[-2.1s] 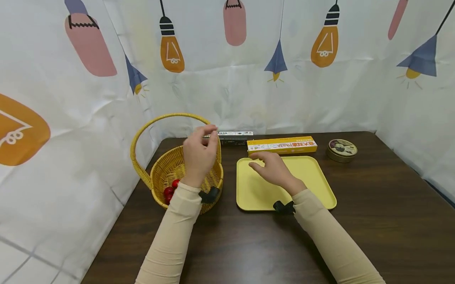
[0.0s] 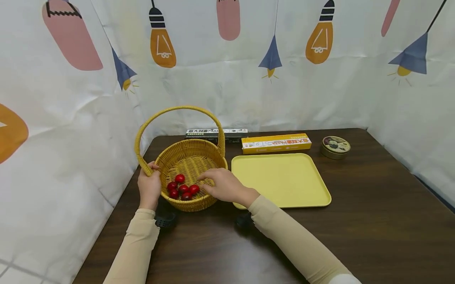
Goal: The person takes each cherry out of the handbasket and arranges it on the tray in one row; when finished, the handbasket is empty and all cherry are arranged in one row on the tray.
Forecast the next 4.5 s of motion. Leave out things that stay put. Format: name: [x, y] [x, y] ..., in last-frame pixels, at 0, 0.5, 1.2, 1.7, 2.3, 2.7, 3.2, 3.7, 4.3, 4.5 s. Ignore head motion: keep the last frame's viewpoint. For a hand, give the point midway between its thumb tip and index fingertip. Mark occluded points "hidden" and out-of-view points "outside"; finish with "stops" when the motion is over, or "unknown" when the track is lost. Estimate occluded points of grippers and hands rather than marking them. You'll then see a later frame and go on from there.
bright red cherry: [194, 189] [197, 186] [197, 188] [205, 177] [238, 168] [243, 177] [240, 181] stops
right hand: [191, 184] [186, 188] [187, 193] [193, 179] [227, 170] [233, 177] [232, 182] [231, 171] [203, 183] [193, 182]

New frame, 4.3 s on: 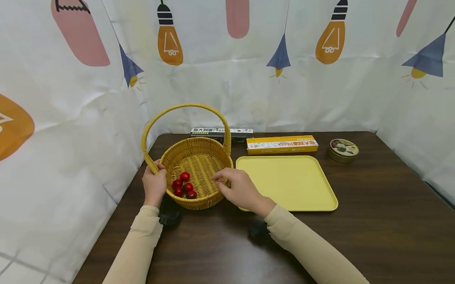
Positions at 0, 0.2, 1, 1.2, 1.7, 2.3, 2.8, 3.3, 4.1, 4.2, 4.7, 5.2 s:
dark red cherry: [191, 195] [191, 195] [191, 195] [191, 195] [190, 194] [190, 189] [189, 184] [201, 183] [248, 158] [252, 161] [261, 178] [257, 180]
right hand: [206, 183] [196, 182] [184, 188] [181, 191] [179, 197] [177, 200] [174, 188] [189, 185] [238, 161] [242, 163] [252, 181] [249, 184]

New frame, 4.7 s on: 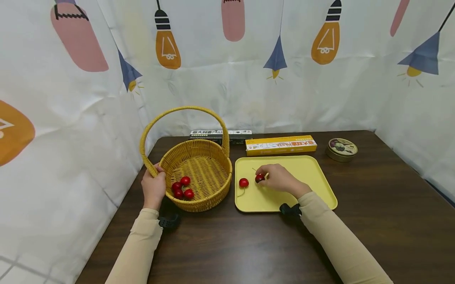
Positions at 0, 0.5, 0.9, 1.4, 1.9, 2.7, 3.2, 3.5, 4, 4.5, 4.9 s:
dark red cherry: [188, 194] [188, 194] [188, 194] [188, 194] [188, 194] [188, 194] [188, 194] [188, 194] [189, 197] [191, 188] [201, 178]
right hand: [251, 181] [248, 184] [247, 185] [248, 183] [251, 175] [214, 183] [188, 190] [183, 192] [181, 201] [179, 192] [189, 184]

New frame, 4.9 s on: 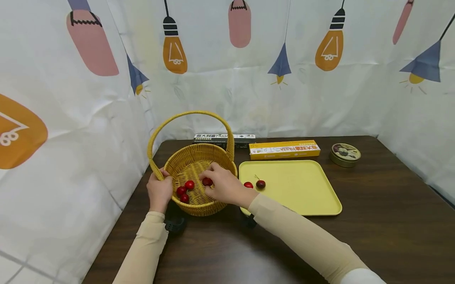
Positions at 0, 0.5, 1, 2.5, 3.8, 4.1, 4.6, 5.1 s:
dark red cherry: [208, 181] [227, 179] [246, 178] [270, 176] [269, 178] [273, 184] [275, 186] [273, 183]
right hand: [195, 187] [213, 182] [235, 181] [273, 178] [263, 179] [267, 185] [267, 188] [267, 184]

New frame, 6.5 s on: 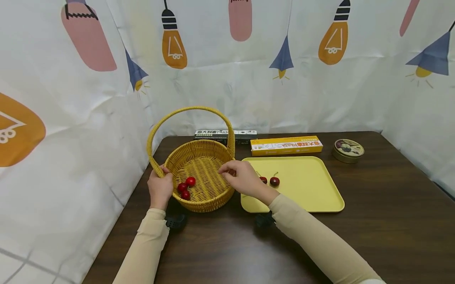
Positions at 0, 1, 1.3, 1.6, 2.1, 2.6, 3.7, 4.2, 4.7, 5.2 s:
deep red cherry: [186, 195] [186, 195] [188, 197] [190, 196] [192, 194] [202, 178] [272, 173] [289, 176] [288, 180] [287, 181]
right hand: [213, 176] [179, 197] [180, 200] [182, 202] [183, 199] [187, 180] [263, 175] [280, 177] [280, 181] [277, 182]

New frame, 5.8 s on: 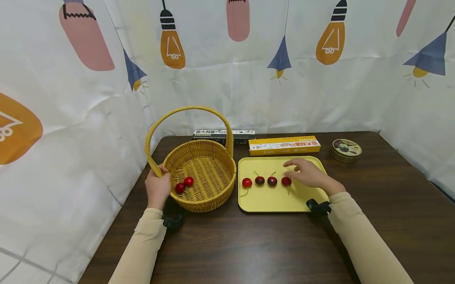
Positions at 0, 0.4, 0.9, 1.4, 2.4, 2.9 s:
bright red cherry: [188, 181] [188, 181] [188, 181] [189, 182] [196, 184] [209, 175]
right hand: [278, 171] [252, 168] [199, 183] [182, 187] [185, 187] [196, 178]

